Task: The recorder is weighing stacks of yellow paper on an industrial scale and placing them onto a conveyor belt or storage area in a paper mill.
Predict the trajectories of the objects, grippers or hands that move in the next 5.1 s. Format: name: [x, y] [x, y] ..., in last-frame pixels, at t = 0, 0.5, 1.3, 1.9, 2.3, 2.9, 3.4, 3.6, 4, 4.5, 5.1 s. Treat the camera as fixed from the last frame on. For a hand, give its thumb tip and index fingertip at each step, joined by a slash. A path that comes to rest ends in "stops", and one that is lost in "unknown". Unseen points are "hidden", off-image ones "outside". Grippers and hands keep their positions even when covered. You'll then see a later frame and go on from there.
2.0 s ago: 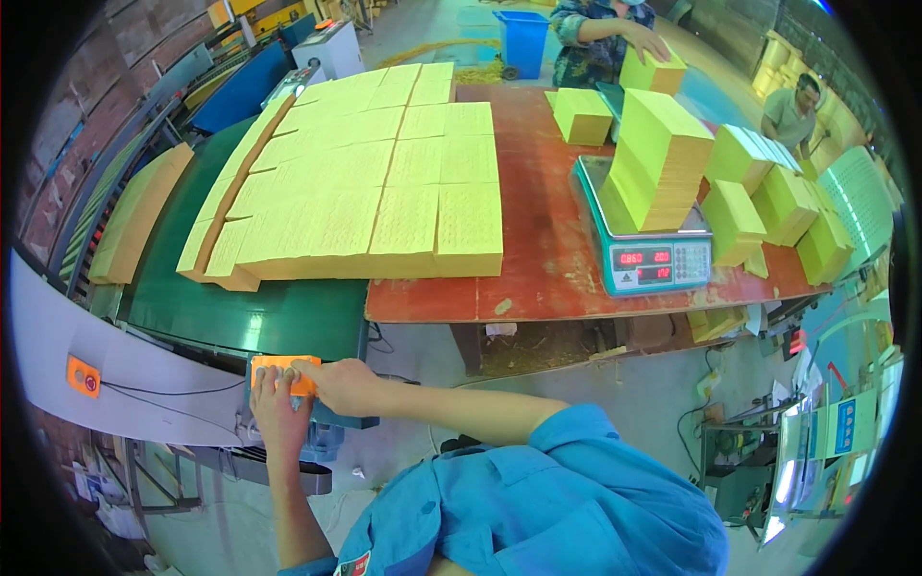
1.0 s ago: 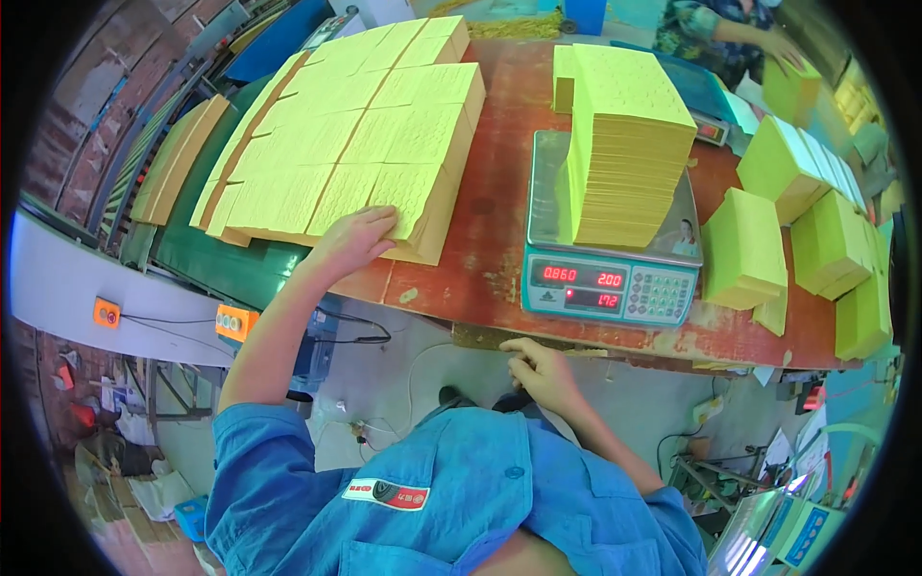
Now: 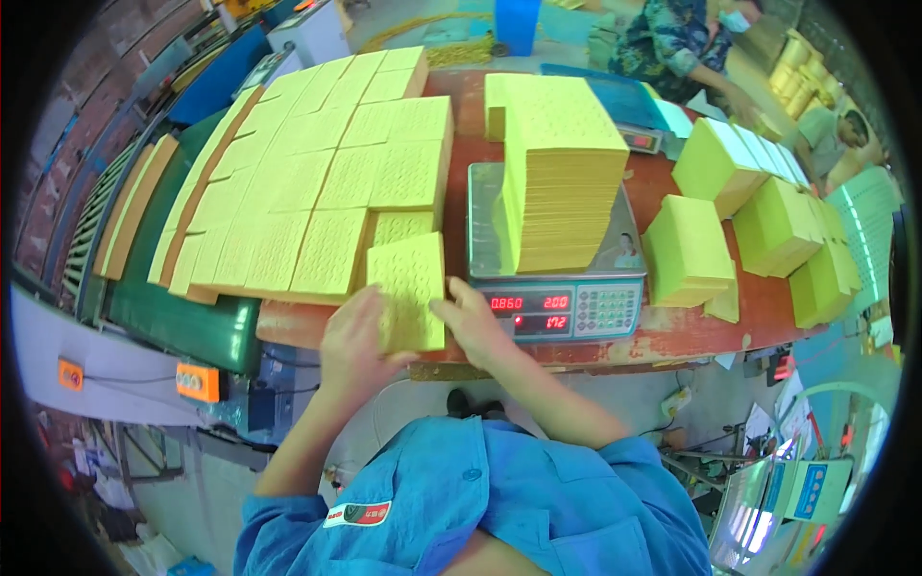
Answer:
tall stack of yellow paper: [560, 176] [560, 176] [560, 176] [560, 176] [560, 176] [560, 176] [560, 176] [560, 176] [560, 176] [560, 176] [577, 158]
thin bundle of yellow paper: [408, 291] [465, 188] [555, 103] [555, 109] [557, 109] [545, 68] [390, 260] [397, 253] [397, 246] [391, 254] [391, 254]
left hand: [397, 338]/[379, 299] [384, 185]/[407, 184] [507, 87]/[507, 108] [506, 94]/[510, 112] [513, 93]/[514, 112] outside [332, 256]/[338, 262] [360, 271]/[356, 237] [398, 298]/[386, 260] [462, 182]/[475, 182] [532, 160]/[547, 169]
right hand: [432, 304]/[425, 286] [525, 209]/[520, 170] [605, 94]/[593, 96] [603, 111]/[603, 102] [605, 115]/[606, 102] [688, 95]/[660, 84] [419, 285]/[419, 276] [421, 275]/[424, 268] [415, 289]/[425, 258] [643, 197]/[632, 176] [637, 182]/[618, 166]

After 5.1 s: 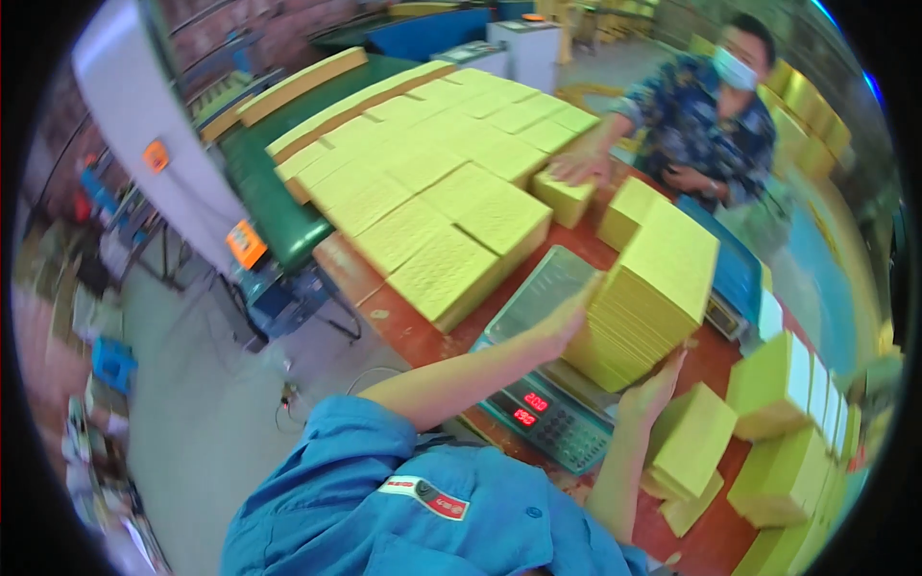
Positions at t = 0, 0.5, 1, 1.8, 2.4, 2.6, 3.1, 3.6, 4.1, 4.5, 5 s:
thin bundle of yellow paper: [343, 184] [343, 184] [343, 184] [344, 177] [343, 179] [345, 177] [340, 162] [339, 175] [684, 224] [680, 252] [669, 250]
left hand: [599, 272]/[614, 288] [518, 282]/[545, 271] [292, 198]/[292, 194] [311, 196]/[317, 187] [311, 196]/[315, 189] [309, 193]/[316, 187] [304, 170]/[307, 164] [306, 163]/[313, 162] [638, 183]/[627, 200] [648, 213]/[640, 233] [634, 217]/[631, 232]
right hand: [682, 350]/[679, 326] [728, 389]/[728, 362] [436, 282]/[429, 272] [386, 261]/[380, 258] [377, 256]/[373, 253] [373, 253]/[369, 250] [326, 172]/[328, 182] [331, 181]/[340, 174] [704, 237]/[716, 238] [710, 270]/[714, 272] [702, 267]/[704, 270]

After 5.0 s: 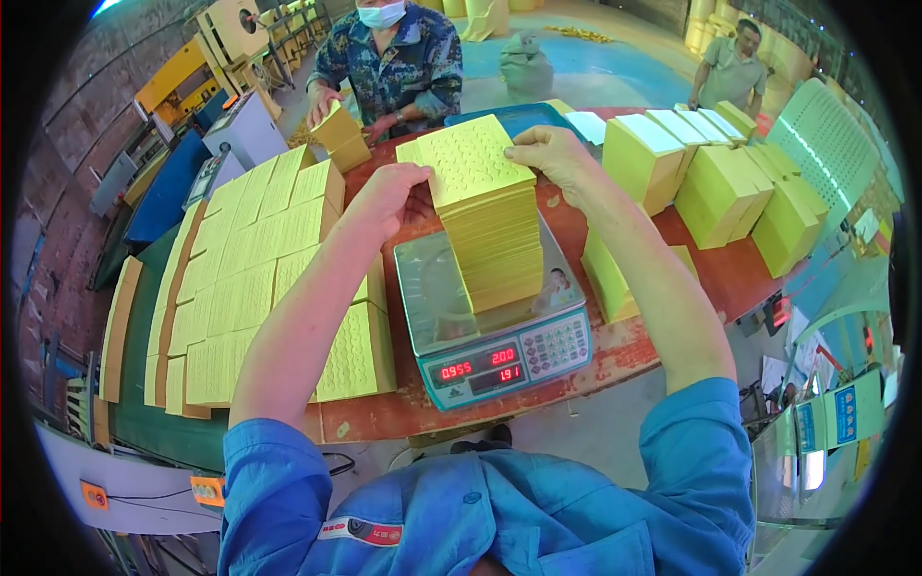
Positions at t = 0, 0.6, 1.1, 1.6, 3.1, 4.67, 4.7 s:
tall stack of yellow paper: [491, 242] [491, 242] [491, 242] [491, 242] [473, 242] [737, 306] [723, 318]
thin bundle of yellow paper: [474, 164] [462, 148] [158, 315] [173, 362] hidden hidden hidden
left hand: [426, 170]/[434, 182] [436, 153]/[442, 155] [133, 338]/[138, 334] [160, 374]/[163, 374] [435, 190]/[442, 201] [742, 278]/[723, 275] [738, 275]/[721, 274]
right hand: [506, 149]/[510, 150] [532, 135]/[526, 126] [381, 281]/[372, 270] [320, 342]/[314, 332] [526, 305]/[521, 285] [743, 338]/[728, 334] [743, 338]/[728, 335]

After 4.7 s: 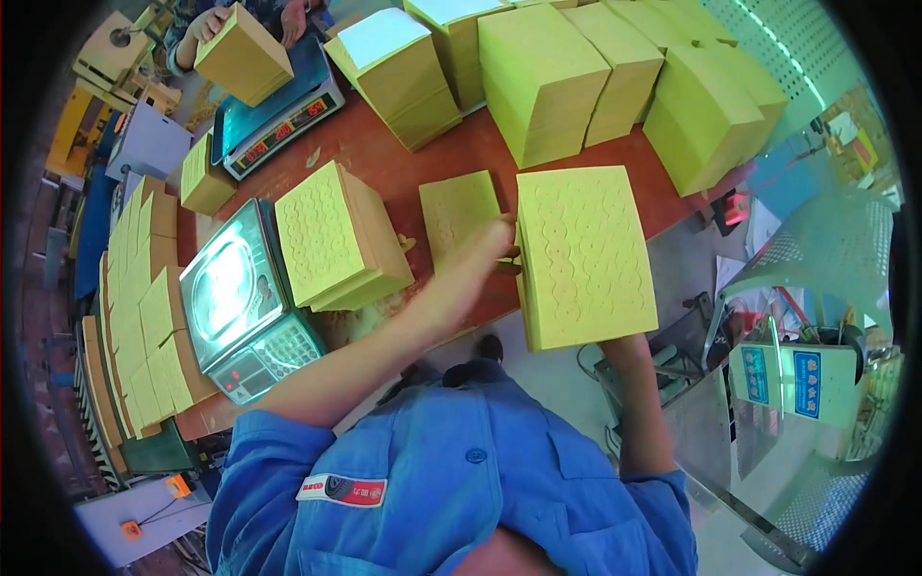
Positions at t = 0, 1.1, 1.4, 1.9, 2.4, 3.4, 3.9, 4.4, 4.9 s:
tall stack of yellow paper: [583, 259] [564, 246] [562, 256] [478, 242] [450, 256] [449, 209] [411, 212] stops
loose yellow sheets with crumpled corner: [460, 217] [424, 150] [515, 127] [428, 140] [394, 155] [223, 324] [373, 382] [462, 380] [507, 306]
left hand: [520, 242]/[520, 224] [368, 169]/[377, 146] [466, 194]/[461, 155] [376, 173]/[382, 148] [357, 191]/[362, 166] [201, 350]/[203, 316] [343, 388]/[352, 354] [440, 398]/[448, 352] [242, 324]/[250, 295]
right hand: [613, 294]/[595, 283] [613, 290]/[601, 277] [598, 281]/[596, 265] [519, 231]/[511, 223] [484, 240]/[476, 233] [530, 248]/[537, 234] [432, 399]/[434, 363] [531, 370]/[519, 340] [557, 268]/[544, 247]

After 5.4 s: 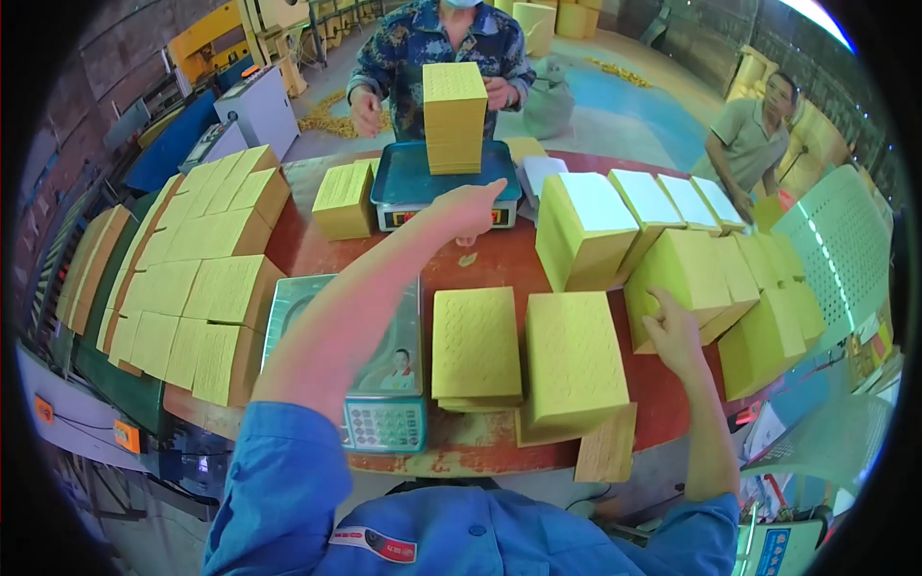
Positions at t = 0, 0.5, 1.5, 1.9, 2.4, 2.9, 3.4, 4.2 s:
tall stack of yellow paper: [573, 364] [573, 364] [586, 366] [577, 380] [572, 388] [565, 405] [562, 463] [264, 311]
loose yellow sheets with crumpled corner: [606, 446] [606, 446] [606, 446] [606, 446] [606, 446] [617, 445] [626, 468] [464, 323]
left hand: [474, 219]/[501, 178] [505, 236]/[514, 202] [577, 404]/[579, 352] [581, 304]/[584, 259] [561, 381]/[551, 323] [547, 391]/[533, 335] [544, 447]/[546, 387] [181, 295]/[198, 248]
right hand: [647, 323]/[653, 291] [645, 328]/[641, 302] [610, 342]/[582, 331] [613, 328]/[589, 324] [607, 366]/[575, 361] [585, 476]/[582, 472] [565, 494]/[548, 485] [352, 371]/[338, 358]

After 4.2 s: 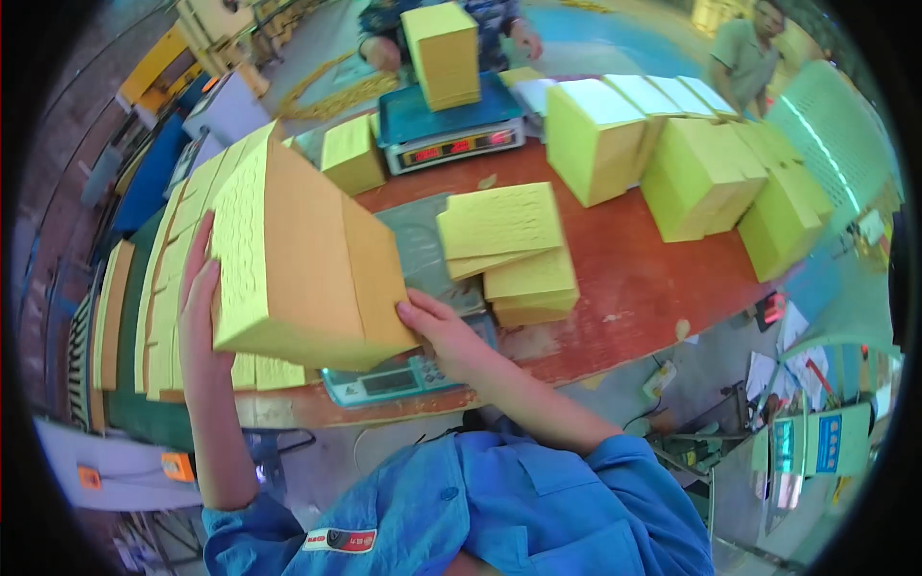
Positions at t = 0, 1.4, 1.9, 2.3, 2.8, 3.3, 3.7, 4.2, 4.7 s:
tall stack of yellow paper: [300, 259] [319, 240] stops
loose yellow sheets with crumpled corner: [501, 226] [500, 215] [511, 234] [518, 236] [518, 236] [518, 241] [591, 226] stops
short stack of yellow paper: [530, 284] [530, 284] [530, 284] [530, 284] [546, 301] [532, 312] [587, 308] [619, 286] [619, 286]
left hand: [209, 262]/[216, 216] [233, 233]/[240, 214] [310, 414]/[321, 415] [318, 401]/[327, 389] [344, 395]/[339, 380] [469, 295]/[448, 265] [573, 274]/[545, 242] [394, 387]/[410, 386] [341, 382]/[349, 377]
right hand: [402, 303]/[382, 299] [495, 244]/[489, 231] [574, 259]/[553, 253] [592, 217]/[577, 189] [567, 191]/[534, 208] [554, 207]/[522, 224] [602, 218]/[573, 227] [712, 161]/[691, 163] [416, 181]/[425, 184]

